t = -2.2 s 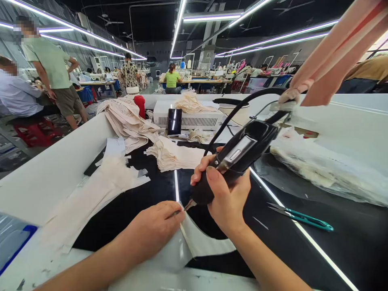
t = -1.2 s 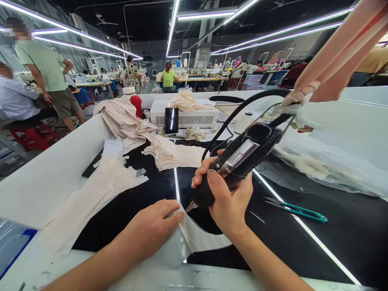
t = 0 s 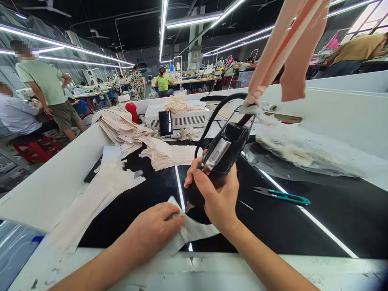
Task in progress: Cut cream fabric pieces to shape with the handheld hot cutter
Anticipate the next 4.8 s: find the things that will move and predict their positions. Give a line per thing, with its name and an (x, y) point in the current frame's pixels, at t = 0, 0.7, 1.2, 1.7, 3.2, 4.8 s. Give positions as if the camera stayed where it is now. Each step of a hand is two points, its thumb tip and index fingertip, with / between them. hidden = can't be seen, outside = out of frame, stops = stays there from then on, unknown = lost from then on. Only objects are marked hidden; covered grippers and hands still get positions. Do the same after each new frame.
black handheld hot cutter: (218, 162) (224, 166) (266, 178) (268, 183) (235, 171) (299, 139)
cream fabric piece: (186, 230) (186, 231) (190, 230) (186, 230) (179, 225) (187, 234)
left hand: (178, 224)/(186, 221) (177, 227)/(185, 223) (193, 234)/(196, 232) (178, 235)/(195, 236) (187, 236)/(198, 230) (178, 209)/(175, 211)
right hand: (190, 167)/(205, 161) (193, 171)/(209, 166) (222, 180)/(241, 174) (215, 187)/(236, 180) (199, 174)/(214, 172) (263, 201)/(254, 184)

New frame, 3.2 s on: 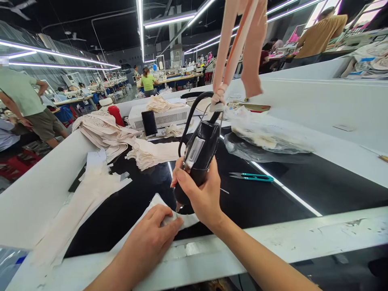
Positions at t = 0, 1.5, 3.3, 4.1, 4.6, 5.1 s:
black handheld hot cutter: (198, 159) (245, 129) stops
cream fabric piece: (167, 218) (175, 225) (173, 264) stops
teal thread snips: (253, 177) hidden (186, 236) (183, 228) stops
left hand: (174, 227)/(184, 220) (165, 203)/(163, 206) (188, 227)/(181, 228) (187, 227)/(180, 230) stops
right hand: (174, 167)/(188, 163) (240, 184)/(234, 171) (201, 251)/(176, 248) (195, 244)/(176, 250) (191, 241)/(176, 250) (192, 241)/(175, 249)

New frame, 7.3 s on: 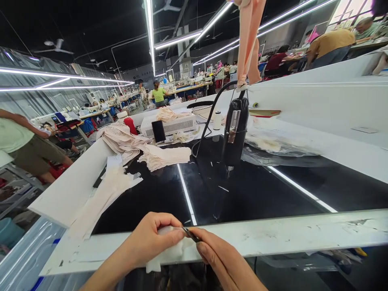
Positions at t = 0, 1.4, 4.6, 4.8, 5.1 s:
cream fabric piece: (167, 253) (155, 258) (142, 220) (132, 222) (130, 203)
teal thread snips: (191, 235) (183, 244) hidden hidden hidden
left hand: (184, 234)/(183, 240) (178, 249)/(176, 254) (148, 208)/(164, 216) (140, 199)/(162, 204) (134, 180)/(142, 189)
right hand: (198, 237)/(180, 230) (192, 245)/(184, 256) unknown

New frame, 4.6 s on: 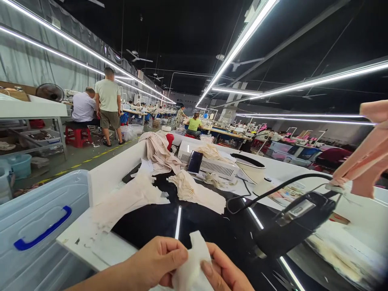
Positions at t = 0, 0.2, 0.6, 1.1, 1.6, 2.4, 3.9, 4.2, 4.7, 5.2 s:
cream fabric piece: (193, 267) (177, 260) (179, 235) (204, 190) (202, 195) (206, 192) stops
cream fabric piece: hidden hidden hidden hidden hidden (122, 198) (173, 247) (173, 243) (180, 263) (189, 276)
left hand: (189, 250)/(187, 264) (186, 234)/(191, 249) (177, 204)/(170, 214) (194, 167)/(192, 168) (188, 179)/(184, 178) (139, 184)/(138, 179) (195, 224)/(183, 217) (195, 226)/(185, 212) (202, 239)/(194, 223) (193, 261)/(187, 250)

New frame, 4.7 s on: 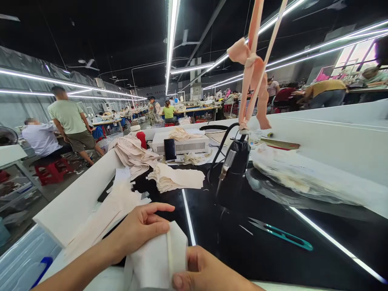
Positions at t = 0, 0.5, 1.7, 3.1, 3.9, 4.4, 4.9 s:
black handheld hot cutter: (233, 170) (233, 170) (233, 170) (233, 170) (238, 193) (233, 195) (233, 196)
cream fabric piece: (159, 259) (172, 266) (159, 229) stops
left hand: (174, 224)/(173, 210) (172, 250)/(172, 239) (182, 269)/(190, 243) (174, 261)/(185, 249) (191, 253)/(189, 263) (192, 252)/(195, 261) (192, 252)/(196, 260)
right hand: (179, 290)/(170, 290) (193, 240)/(193, 243) (186, 233)/(182, 238) (253, 185)/(280, 153) (203, 197)/(220, 187) (200, 202)/(215, 191) (199, 203)/(216, 190)

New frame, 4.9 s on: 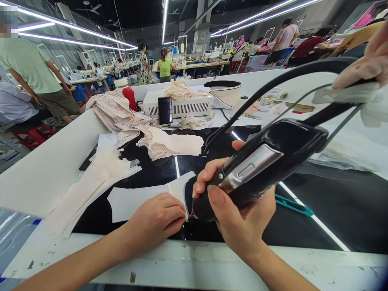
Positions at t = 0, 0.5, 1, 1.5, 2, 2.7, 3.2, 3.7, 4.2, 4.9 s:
black handheld hot cutter: (258, 168) (256, 170) (253, 169) (256, 168) (257, 168) (251, 166) (250, 166) (243, 168) (267, 146) (236, 147)
cream fabric piece: (150, 196) (148, 196) (150, 195) (150, 195) (150, 195) (149, 195) (149, 195) (150, 195) (150, 205) (145, 215)
left hand: (186, 216)/(189, 221) (185, 212)/(187, 216) (182, 211)/(188, 219) (181, 220)/(189, 219) (180, 222)/(187, 221) (180, 223)/(187, 222) (181, 223)/(188, 222) (180, 221)/(189, 219) (176, 237)/(180, 235) (189, 205)/(195, 200)
right hand: (207, 179)/(232, 160) (199, 180)/(234, 160) (199, 180)/(233, 160) (199, 181)/(233, 162) (200, 180)/(235, 161) (203, 176)/(230, 162) (199, 177)/(228, 162) (196, 179)/(223, 168) (229, 147)/(257, 143) (210, 150)/(232, 142)

